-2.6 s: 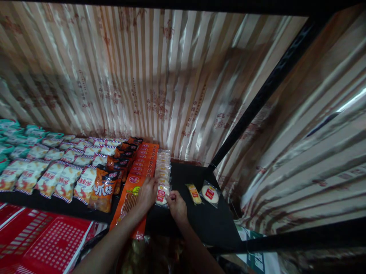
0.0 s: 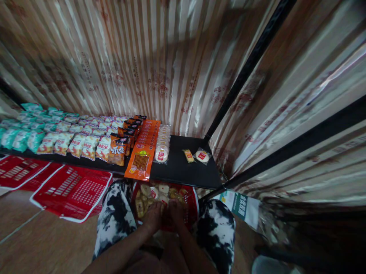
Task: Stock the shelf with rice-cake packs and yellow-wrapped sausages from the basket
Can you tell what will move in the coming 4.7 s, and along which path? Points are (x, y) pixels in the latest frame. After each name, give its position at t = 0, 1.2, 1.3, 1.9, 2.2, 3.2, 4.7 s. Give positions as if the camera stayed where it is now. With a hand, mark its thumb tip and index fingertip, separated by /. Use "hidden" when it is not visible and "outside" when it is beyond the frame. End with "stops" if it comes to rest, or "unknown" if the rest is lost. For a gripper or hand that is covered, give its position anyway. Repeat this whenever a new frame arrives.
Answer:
round white rice-cake pack: (164, 201) (167, 200) (166, 201) (162, 202) (162, 199) (163, 181) (162, 165)
left hand: (159, 213)/(164, 208) (160, 206)/(163, 204) (159, 205)/(162, 203) (153, 203)/(155, 197) (153, 200)/(155, 194) (152, 186)/(156, 180) (158, 175)/(161, 166)
right hand: (172, 201)/(170, 204) (175, 203)/(175, 201) (174, 204)/(175, 202) (169, 202)/(166, 204) (168, 200)/(168, 197) (169, 181)/(169, 181) (166, 167)/(166, 164)

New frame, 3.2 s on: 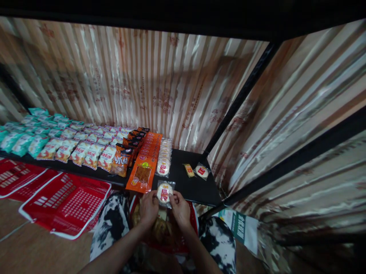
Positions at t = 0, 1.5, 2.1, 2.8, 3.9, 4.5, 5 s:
round white rice-cake pack: (165, 194) (163, 177) (163, 173) stops
left hand: (154, 199)/(158, 193) (159, 188)/(162, 179) (159, 186)/(164, 179) (160, 188)/(163, 178) (166, 215)/(171, 208) (142, 212)/(143, 202) (147, 210)/(150, 202)
right hand: (171, 194)/(170, 194) (168, 180)/(167, 177) (168, 177)/(168, 174) (167, 177)/(169, 172) (169, 196)/(165, 193) (149, 214)/(146, 206) (151, 209)/(147, 205)

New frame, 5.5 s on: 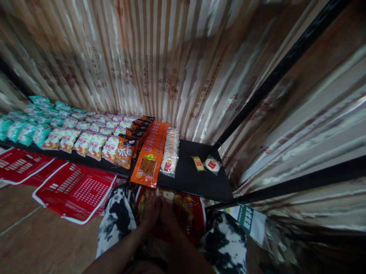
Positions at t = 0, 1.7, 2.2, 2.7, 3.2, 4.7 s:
round white rice-cake pack: hidden (165, 205) (166, 212) (172, 213) (185, 189) (190, 142)
left hand: (156, 201)/(160, 197) (159, 208)/(163, 214) (159, 202)/(163, 214) (167, 202)/(170, 206) (174, 187)/(176, 176) (192, 148)/(189, 143)
right hand: (159, 201)/(155, 198) (176, 203)/(169, 210) (172, 209)/(168, 209) (177, 214)/(174, 211) (190, 193)/(189, 191) (194, 146)/(193, 145)

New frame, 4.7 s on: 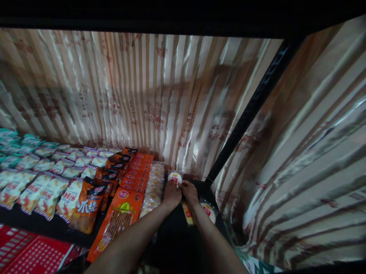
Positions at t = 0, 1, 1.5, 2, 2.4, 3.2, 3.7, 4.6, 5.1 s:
round white rice-cake pack: (174, 180) (171, 173) stops
round white rice-cake pack: (208, 213) (208, 213) (208, 213) (208, 213) (210, 216) (186, 207) (185, 207) (174, 188) (172, 181)
yellow-wrapped sausage: (188, 214) (188, 214) (188, 214) (188, 214) (199, 231) (193, 232) stops
left hand: (177, 189)/(174, 182) (176, 179)/(177, 178) (176, 179)/(177, 178) (183, 194)/(186, 191) (198, 232)/(195, 215) (185, 220)/(186, 211) (181, 217)/(184, 208) (175, 198)/(176, 190) (176, 186)/(175, 183)
right hand: (180, 184)/(179, 183) (176, 177)/(176, 176) (177, 179)/(176, 177) (194, 188)/(192, 184) (204, 207)/(203, 202) (190, 199)/(190, 197) (187, 199)/(188, 201) (180, 189)/(177, 190) (177, 182)/(175, 180)

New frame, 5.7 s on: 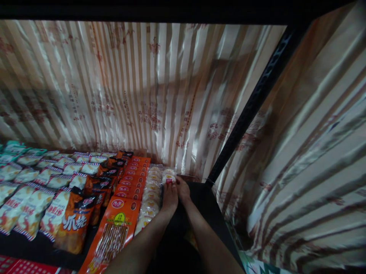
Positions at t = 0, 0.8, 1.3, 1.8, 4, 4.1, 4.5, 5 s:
left hand: (174, 187)/(172, 183) (173, 186)/(172, 182) (173, 187)/(172, 184) (175, 189)/(176, 187) outside outside outside outside
right hand: (174, 182)/(173, 177) (173, 184)/(175, 179) (173, 184)/(174, 178) (177, 187)/(179, 182) outside outside outside outside

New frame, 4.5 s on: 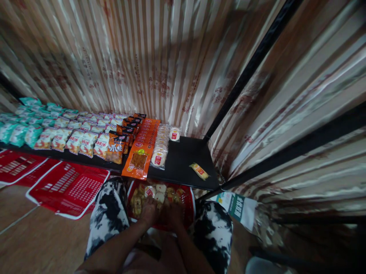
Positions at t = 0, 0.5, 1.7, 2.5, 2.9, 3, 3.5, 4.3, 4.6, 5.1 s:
round white rice-cake pack: hidden (169, 201) (166, 200) (165, 194) (169, 189) (170, 189) (173, 179) (180, 159) (179, 154) (178, 147)
left hand: (157, 208)/(158, 206) (161, 207)/(164, 202) (163, 206)/(167, 202) (164, 197)/(165, 196) (170, 193)/(168, 194) (171, 193)/(167, 191) (166, 183)/(167, 182) (176, 174)/(176, 162) (179, 167)/(178, 159) (179, 155)/(178, 151)
right hand: (167, 205)/(164, 208) (172, 202)/(169, 201) (168, 190)/(167, 189) (170, 194)/(173, 191) (171, 195)/(173, 191) (173, 194)/(174, 190) (178, 181)/(179, 177) (184, 161)/(183, 158) (184, 156)/(182, 154) (183, 149)/(183, 147)

